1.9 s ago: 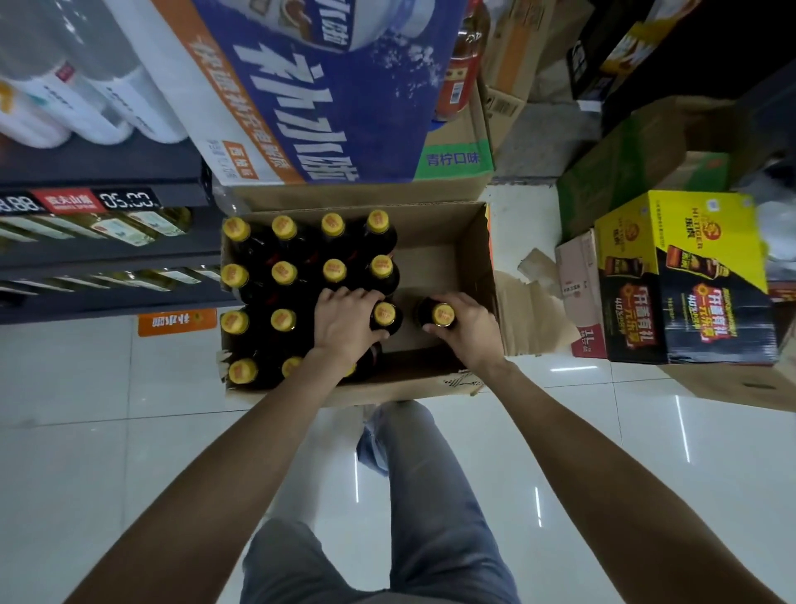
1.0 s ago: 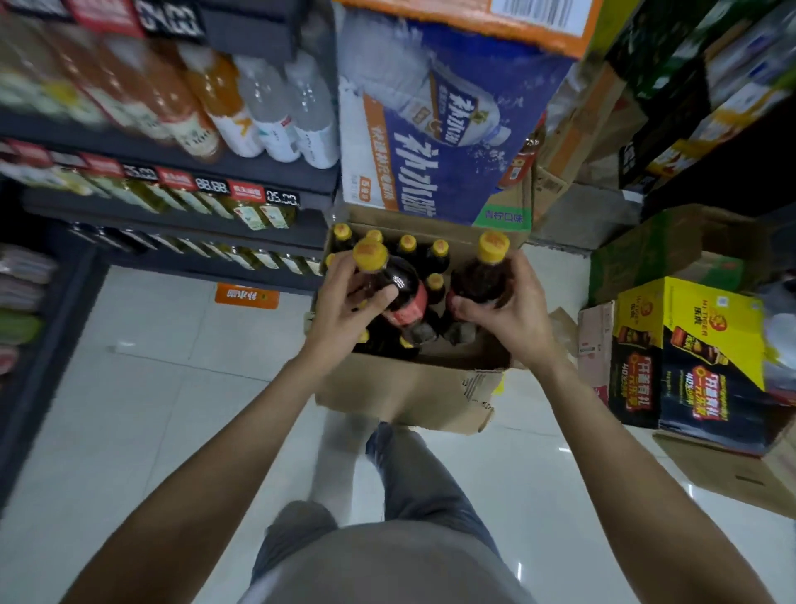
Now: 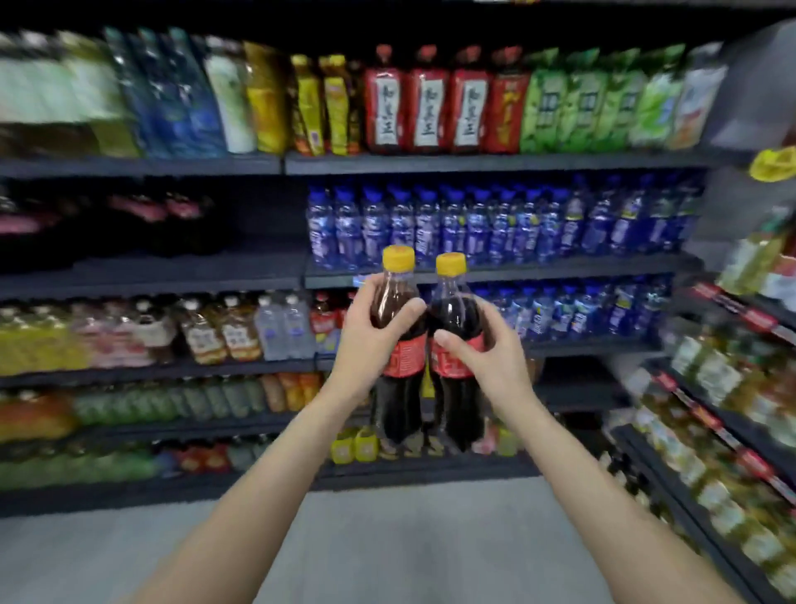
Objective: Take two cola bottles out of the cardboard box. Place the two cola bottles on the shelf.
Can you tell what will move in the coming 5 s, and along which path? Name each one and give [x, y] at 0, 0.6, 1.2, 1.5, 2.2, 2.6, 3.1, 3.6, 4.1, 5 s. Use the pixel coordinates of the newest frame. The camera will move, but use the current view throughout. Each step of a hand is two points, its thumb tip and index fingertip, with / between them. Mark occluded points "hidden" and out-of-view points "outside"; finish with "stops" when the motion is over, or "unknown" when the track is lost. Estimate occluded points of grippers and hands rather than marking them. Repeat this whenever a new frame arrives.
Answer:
cola bottle with yellow cap: [399, 349] [149, 233] [134, 220] [149, 224] [164, 220] [166, 220] [160, 216] stops
cola bottle with yellow cap: [455, 351] [201, 220] [178, 221] [179, 221] [208, 216] [216, 213] [207, 208] stops
left hand: [425, 303]/[410, 284] [167, 214]/[140, 205] [150, 205]/[127, 194] [160, 208]/[143, 201] [179, 228]/[144, 198] [180, 240]/[143, 201] [161, 236]/[163, 230] [311, 356]/[319, 358] outside outside
right hand: [434, 339]/[451, 303] [189, 230]/[209, 197] [170, 223]/[190, 204] [170, 217]/[193, 203] [201, 230]/[228, 206] [213, 229]/[235, 204] [215, 240]/[220, 235] [345, 390]/[355, 383] outside outside

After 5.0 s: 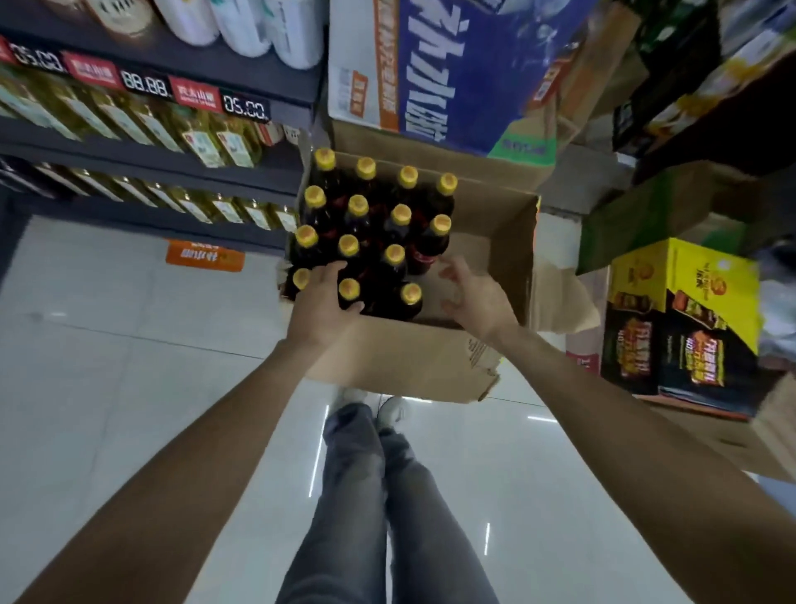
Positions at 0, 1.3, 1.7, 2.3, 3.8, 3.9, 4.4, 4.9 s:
cola bottle with yellow cap: [350, 296] [343, 276] outside hidden hidden hidden hidden hidden
cola bottle with yellow cap: [404, 303] [506, 263] [360, 349] hidden hidden hidden hidden hidden
left hand: [363, 305]/[343, 265] [356, 290]/[320, 231] outside unknown
right hand: [445, 305]/[440, 262] [470, 279]/[505, 233] [343, 318]/[337, 246] unknown

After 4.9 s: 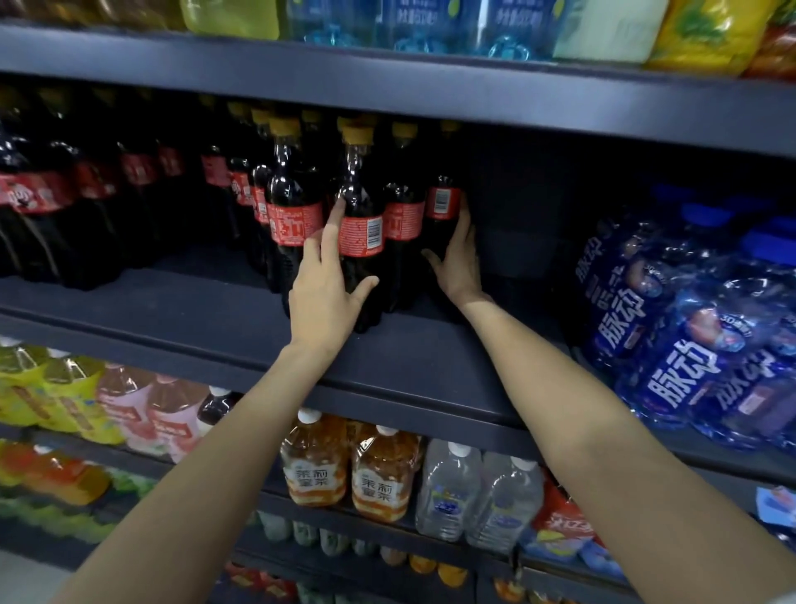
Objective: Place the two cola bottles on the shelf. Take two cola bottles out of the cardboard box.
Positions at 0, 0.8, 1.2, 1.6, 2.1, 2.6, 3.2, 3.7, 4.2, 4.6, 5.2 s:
left hand: [377, 278]/[336, 199] [449, 349]/[449, 330] outside unknown
right hand: [426, 252]/[463, 201] [559, 324]/[553, 307] outside unknown

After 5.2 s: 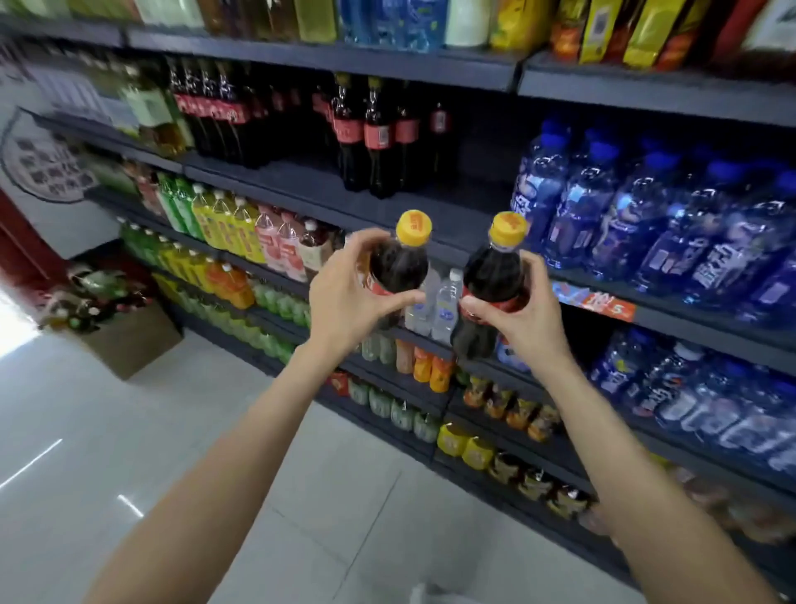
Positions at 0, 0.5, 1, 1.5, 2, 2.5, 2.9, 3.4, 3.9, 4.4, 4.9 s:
cola bottle with yellow cap: [397, 274] [401, 158] [414, 147] [414, 140] stops
cola bottle with yellow cap: [490, 286] [450, 177] [446, 155] [457, 141] [454, 133] [446, 131] stops
left hand: [429, 289]/[390, 238] [421, 161]/[393, 138] [420, 186]/[398, 136] [419, 180]/[398, 141] [420, 179]/[399, 141] [413, 186]/[394, 147] [435, 231]/[445, 227] outside unknown
right hand: [461, 302]/[497, 259] [430, 188]/[460, 163] [430, 173]/[472, 130] [438, 161]/[477, 129] [440, 167]/[469, 132] [447, 167]/[454, 152] [480, 268]/[484, 258] outside unknown

